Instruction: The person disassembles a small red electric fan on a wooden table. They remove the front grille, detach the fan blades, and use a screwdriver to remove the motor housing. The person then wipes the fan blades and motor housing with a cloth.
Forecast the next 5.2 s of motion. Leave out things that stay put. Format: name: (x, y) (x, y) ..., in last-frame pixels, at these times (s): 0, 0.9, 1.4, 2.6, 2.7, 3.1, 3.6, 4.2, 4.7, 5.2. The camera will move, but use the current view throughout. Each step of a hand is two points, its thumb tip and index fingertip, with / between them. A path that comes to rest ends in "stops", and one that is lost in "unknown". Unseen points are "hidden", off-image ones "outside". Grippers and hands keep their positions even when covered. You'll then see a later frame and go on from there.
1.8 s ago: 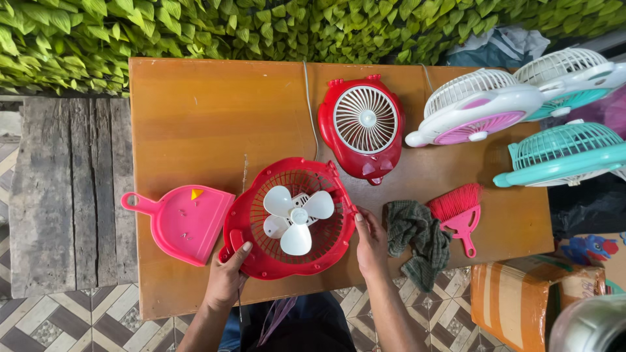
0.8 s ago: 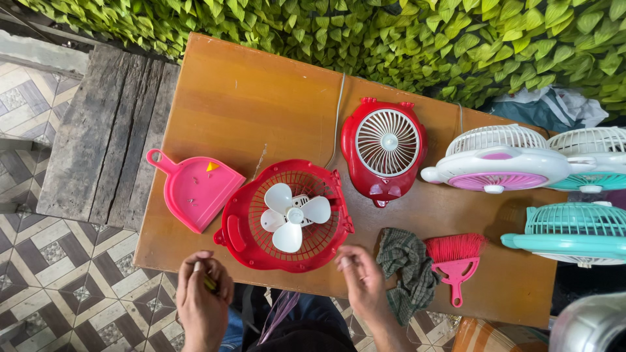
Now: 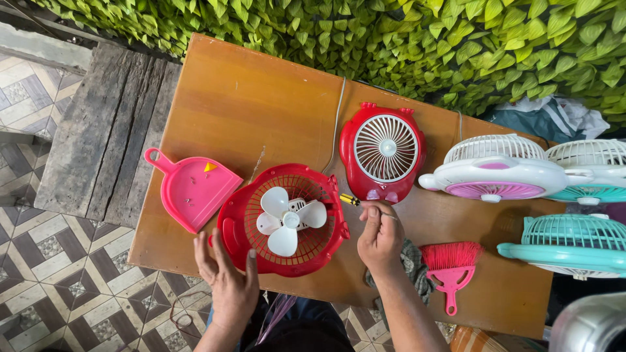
red fan rear housing with motor: (283, 220) (279, 219) (267, 213) (300, 210) (300, 210) (300, 210) (300, 210) (300, 210) (305, 211) (308, 218)
white three-blade fan propeller: (291, 220) (286, 217) (268, 210) (309, 209) (309, 209) (309, 209) (309, 209) (309, 209) (316, 210) (315, 214)
yellow and black screwdriver: (356, 201) (380, 203) hidden hidden hidden (260, 271) (309, 269) (358, 267) (348, 286) hidden
left hand: (252, 252)/(211, 231) (237, 245)/(205, 224) (226, 238)/(201, 220) (252, 258)/(265, 261) (260, 262)/(273, 270) (261, 265)/(270, 267) (208, 233)/(208, 233) (191, 198)/(179, 205) (241, 236)/(243, 220) (264, 241)/(259, 221)
right hand: (371, 208)/(367, 207) (401, 195)/(391, 200) (330, 191)/(332, 185) (279, 277)/(283, 270) (265, 279)/(269, 269) (267, 271)/(268, 262) (287, 270)/(284, 258) (351, 259)/(352, 253) (366, 256)/(361, 245) (348, 252)/(358, 239)

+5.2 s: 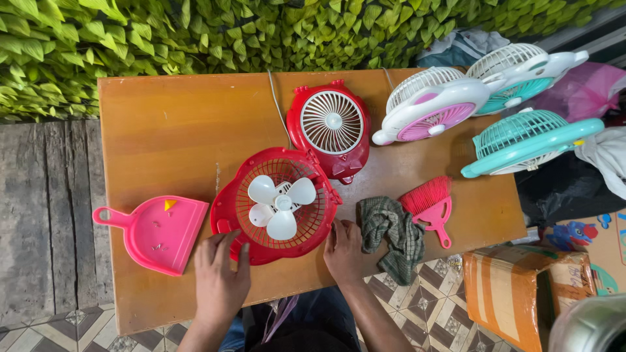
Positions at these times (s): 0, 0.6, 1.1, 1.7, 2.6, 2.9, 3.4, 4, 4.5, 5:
left hand: (246, 247)/(235, 230) (277, 202)/(273, 200) (274, 200)/(274, 201) (235, 191)/(234, 191) (176, 253)/(157, 231) (282, 243)/(262, 197) (271, 228)/(263, 195) (267, 218)/(265, 220) (270, 209)/(270, 210) (273, 208)/(276, 211)
right hand: (330, 232)/(334, 216) (320, 204)/(340, 183) (323, 207)/(335, 184) (322, 206)/(331, 187) (267, 201)/(294, 172) (271, 194)/(295, 176) (276, 200)/(297, 168) (279, 213)/(284, 169) (271, 208)/(292, 163) (273, 206)/(290, 162)

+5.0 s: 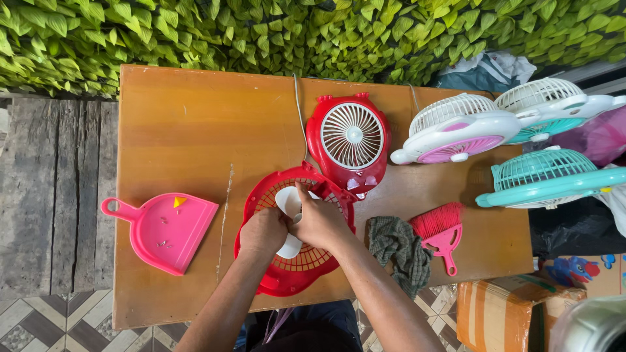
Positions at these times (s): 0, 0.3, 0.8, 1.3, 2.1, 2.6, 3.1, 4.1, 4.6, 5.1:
red fan rear housing with motor: (294, 228) (290, 232) (293, 233) (288, 235) (283, 237) (284, 238) (283, 228) (278, 216) (276, 221) (274, 217)
white three-blade fan propeller: (291, 219) (298, 226) (306, 222) (303, 227) (302, 227) (316, 215) (297, 248) (376, 200) (369, 202) (369, 202)
yellow and black screwdriver: (357, 258) (357, 258) (357, 258) (357, 258) (357, 258) (357, 258) (357, 258) (357, 258) (350, 257) (383, 258)
left hand: (281, 221)/(284, 224) (278, 223)/(274, 218) (316, 233)/(291, 206) (308, 223)/(291, 215) (304, 224)/(295, 216) (308, 215)/(301, 211) (294, 237)/(280, 243) (261, 284)/(266, 258) (260, 286)/(262, 260) (285, 238)/(266, 200)
right hand: (283, 222)/(305, 177) (310, 217)/(317, 189) (318, 224)/(322, 225) (307, 227)/(310, 226) (301, 226)/(302, 224) (296, 224)/(292, 230) (314, 251)/(311, 239) (381, 219)/(393, 212) (351, 266)/(360, 260) (382, 262)/(384, 258)

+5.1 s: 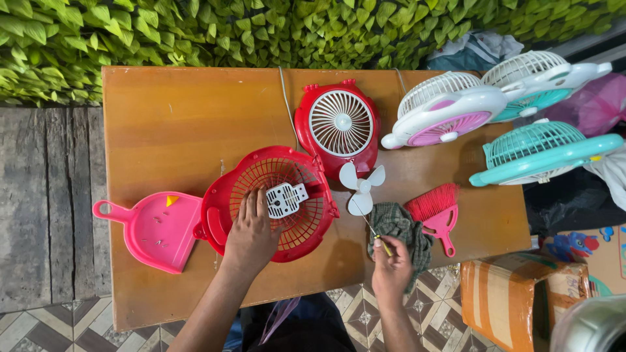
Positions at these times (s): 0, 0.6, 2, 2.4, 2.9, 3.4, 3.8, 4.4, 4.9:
yellow and black screwdriver: (379, 241) (366, 203) (327, 195) (318, 194) (307, 187) (299, 180) (299, 180) (299, 179) hidden
right hand: (378, 244)/(380, 240) (367, 206)/(367, 199) (325, 198)/(327, 188) (316, 199)/(319, 191) (309, 187)/(318, 189) (302, 178)/(311, 176) (304, 185)/(295, 179) (312, 182)/(300, 165) (306, 182)/(303, 174)

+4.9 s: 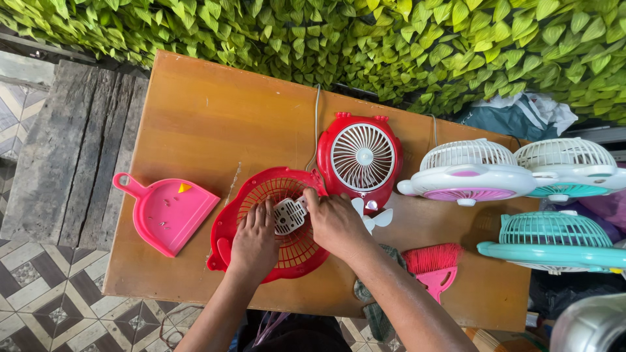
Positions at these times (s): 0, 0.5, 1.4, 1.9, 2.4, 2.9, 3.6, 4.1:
left hand: (279, 238)/(267, 197) (231, 249)/(223, 259) (235, 251)/(227, 256) (237, 251)/(229, 252) stops

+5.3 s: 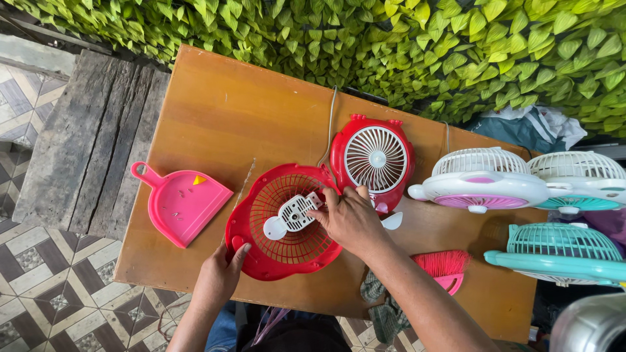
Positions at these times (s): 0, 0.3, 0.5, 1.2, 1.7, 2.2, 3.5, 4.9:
left hand: (246, 246)/(237, 244) (247, 246)/(237, 247) (247, 246)/(237, 245) (246, 245)/(237, 247) (302, 243)/(274, 203) (292, 233)/(274, 200) (298, 232)/(277, 204) (308, 226)/(283, 190)
right hand: (318, 209)/(328, 193) (326, 210)/(317, 188) (324, 208)/(327, 188) (323, 207)/(322, 193) (324, 206)/(322, 197) (330, 207)/(321, 194) (323, 196)/(340, 210) (327, 209)/(316, 186)

